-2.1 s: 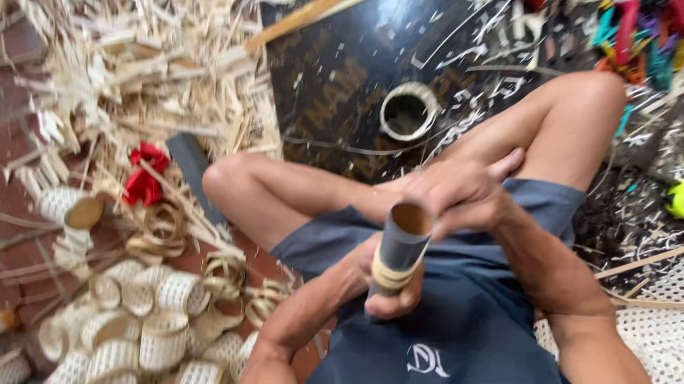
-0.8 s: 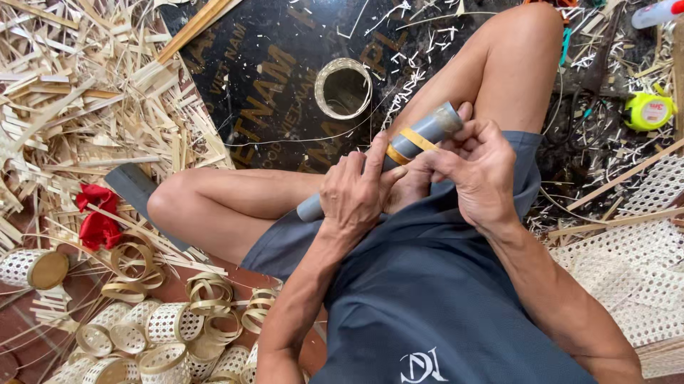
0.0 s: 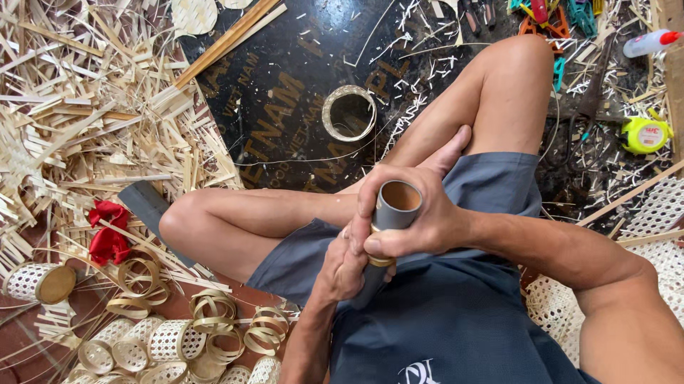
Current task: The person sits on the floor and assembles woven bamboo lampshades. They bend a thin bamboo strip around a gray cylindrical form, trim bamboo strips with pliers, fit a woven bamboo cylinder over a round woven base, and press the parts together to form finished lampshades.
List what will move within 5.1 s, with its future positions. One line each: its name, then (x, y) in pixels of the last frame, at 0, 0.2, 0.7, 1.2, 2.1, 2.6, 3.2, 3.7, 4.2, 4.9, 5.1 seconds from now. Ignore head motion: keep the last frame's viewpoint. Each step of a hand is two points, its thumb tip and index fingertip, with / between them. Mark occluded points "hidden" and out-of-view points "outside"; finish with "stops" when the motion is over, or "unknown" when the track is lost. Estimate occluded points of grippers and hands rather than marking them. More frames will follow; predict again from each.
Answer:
gray plastic pipe form: (383, 243) (377, 237) (247, 185) (188, 160) (213, 150) stops
thin bamboo strip: (379, 258) (376, 246) (258, 164) (269, 150) (253, 182) (313, 188) (356, 221) (368, 245) (392, 244) (430, 253) (448, 269)
split-off thin bamboo strip: hidden hidden hidden hidden hidden hidden hidden hidden hidden (474, 287) (457, 278)
red-handled knife: outside outside outside outside outside (532, 50) (411, 233) (425, 258) (461, 278) (453, 264) (418, 245)
left hand: (361, 240)/(385, 214) (352, 231)/(380, 206) (211, 207)/(239, 175) (179, 142)/(181, 153) (262, 189)/(251, 168) (323, 194)/(318, 170) (355, 231)/(359, 205) (362, 256)/(373, 231) (375, 232)/(370, 210) (373, 215)/(371, 199) (368, 216)/(367, 200)
right hand: (368, 246)/(366, 212) (356, 221)/(353, 196) (255, 185)/(236, 163) (271, 207)/(262, 202) outside (494, 43)/(478, 25) (446, 246)/(402, 214) (458, 275)/(412, 235) (485, 293)/(440, 252) (444, 272)/(417, 231) (440, 265)/(414, 221)

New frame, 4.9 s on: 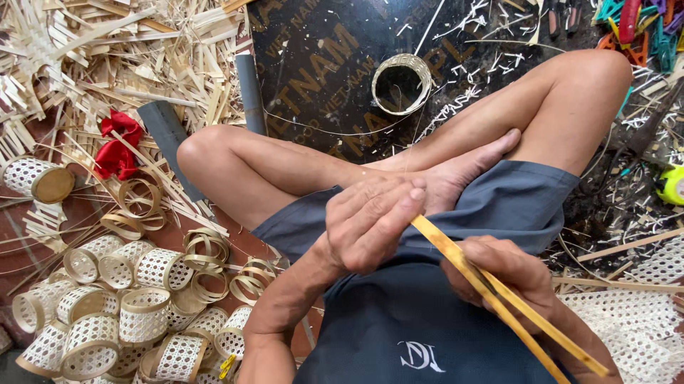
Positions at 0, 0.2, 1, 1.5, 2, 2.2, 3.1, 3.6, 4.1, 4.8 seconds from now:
thin bamboo strip: (462, 262) (476, 283) (406, 24) (288, 8) (417, 93) (439, 118) (477, 130) (423, 110) (409, 93) (404, 95)
split-off thin bamboo strip: (540, 320) (520, 306) outside outside (274, 58) stops
red-handled knife: (481, 279) (449, 251) (429, 178) outside hidden hidden hidden hidden hidden hidden
woven bamboo cylinder: (402, 84) (402, 84) (402, 84) (402, 84) (402, 84) (402, 84) (402, 84) (402, 84) (402, 84) (408, 107)
left hand: (415, 210)/(421, 195) (409, 210)/(416, 194) (325, 35)/(327, 26) (257, 25)/(266, 45) (384, 120)/(385, 130) (373, 109)/(384, 115) (354, 109)/(359, 87) (382, 184)/(387, 170) (383, 165)/(392, 150) (388, 168)/(396, 150)
right hand: (463, 283)/(451, 236) (461, 275)/(449, 226) (422, 143)/(404, 107) outside (502, 52)/(473, 53) (565, 68)/(524, 76) (607, 106)/(577, 108) (450, 177)/(455, 161) (422, 162)/(430, 154) (421, 164)/(419, 151)

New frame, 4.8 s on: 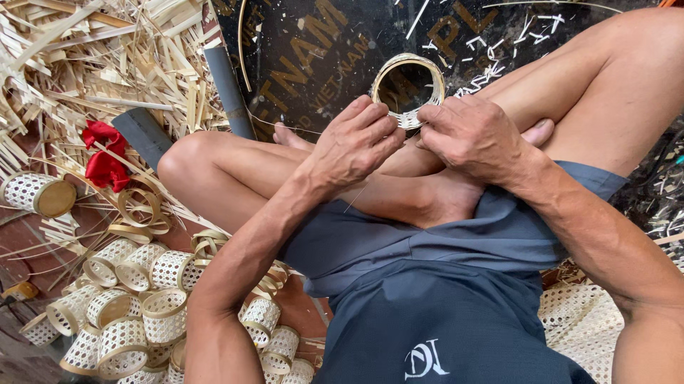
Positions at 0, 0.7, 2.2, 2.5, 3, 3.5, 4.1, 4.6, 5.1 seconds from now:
thin bamboo strip: (408, 60) (416, 56) (406, 56) (398, 58) (393, 54) (392, 54) (396, 52) (399, 54) (403, 56)
woven bamboo cylinder: (408, 91) (416, 82) (410, 85) (406, 86) (400, 86) (398, 86) (386, 89) (384, 93) (385, 96)
left hand: (392, 152)/(401, 131) (419, 117)/(412, 119) (408, 122)/(401, 123) (402, 124)/(394, 122) (400, 118)/(393, 118) (386, 107)/(386, 112) (388, 120)/(396, 100) (391, 118)/(393, 117) (388, 121)/(391, 119)
right hand: (431, 143)/(429, 128) (440, 140)/(438, 129) (435, 138)/(432, 126) (426, 142)/(427, 132) (425, 137)/(425, 127) (424, 134)/(417, 122) (429, 131)/(423, 120) (414, 122)/(420, 114) (412, 106)/(414, 105)

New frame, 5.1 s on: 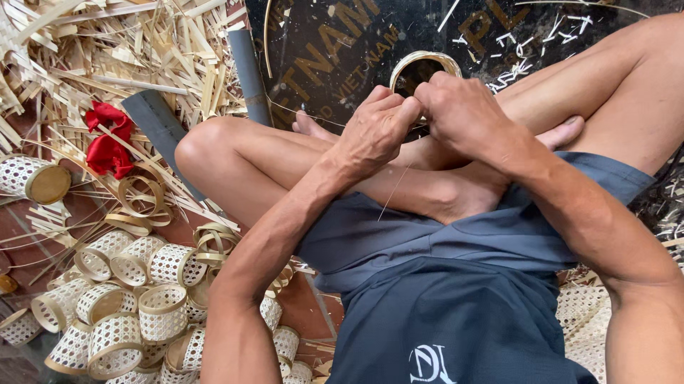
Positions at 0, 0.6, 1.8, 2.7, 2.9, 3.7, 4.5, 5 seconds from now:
thin bamboo strip: (423, 55) (426, 56) (430, 68) (404, 154) (405, 163) (395, 195) (399, 216) (398, 214)
woven bamboo cylinder: (424, 87) (427, 86) (434, 97) (405, 164) (406, 175) (395, 205) (398, 212) (397, 210)
left hand: (406, 119)/(410, 117) (409, 122)/(415, 118) (418, 135)/(421, 133) (386, 232)/(382, 228) (388, 247)/(385, 245) (383, 264)/(377, 263) (389, 251)/(377, 263) (392, 252)/(379, 258)
right hand: (428, 107)/(429, 105) (432, 117)/(437, 108) (452, 124)/(454, 124) (453, 213)/(436, 198) (451, 226)/(433, 211) (423, 247)/(419, 229) (420, 244)/(427, 243) (425, 247)/(429, 242)

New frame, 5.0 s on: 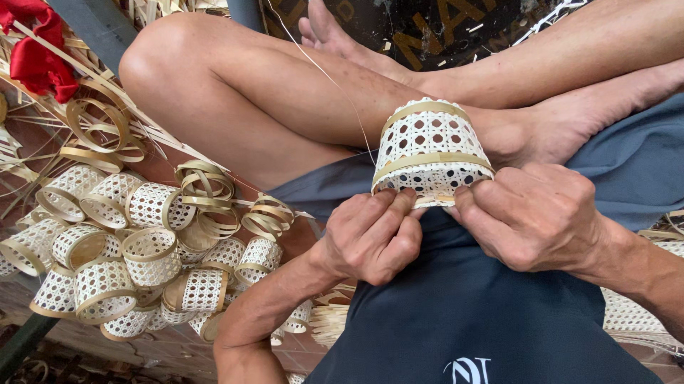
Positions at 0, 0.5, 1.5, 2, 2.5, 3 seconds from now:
thin bamboo strip: (433, 159) (433, 164) (444, 118) (450, 115) (432, 92) (431, 47)
woven bamboo cylinder: (432, 154) (433, 158) (441, 136) (442, 143) (432, 124) (438, 100)
left hand: (420, 207)/(405, 216) (418, 221)/(407, 225) (395, 204)/(410, 186) (377, 185)/(389, 166) (417, 199)/(436, 178) (406, 67)/(412, 25)
right hand: (462, 202)/(470, 197) (482, 211)/(467, 196) (462, 205)/(444, 182) (469, 214)/(452, 198) (501, 114)/(508, 99) (462, 65)/(474, 50)

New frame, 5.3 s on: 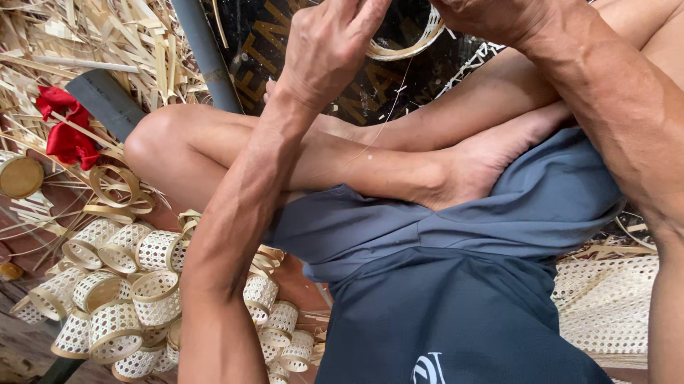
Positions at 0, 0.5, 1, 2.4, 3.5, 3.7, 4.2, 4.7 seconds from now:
thin bamboo strip: hidden hidden hidden (393, 89) (406, 97) (390, 69) hidden hidden
woven bamboo cylinder: (401, 23) (382, 50) (392, 84) (403, 127) (409, 124) (407, 101) (399, 65) (394, 41)
left hand: (357, 20)/outside (334, 43)/(347, 38) (357, 64)/(370, 51) (369, 104)/(375, 79) (401, 115)/(405, 83) (392, 76)/(389, 44) (364, 49)/(372, 22) (362, 38)/(356, 16)

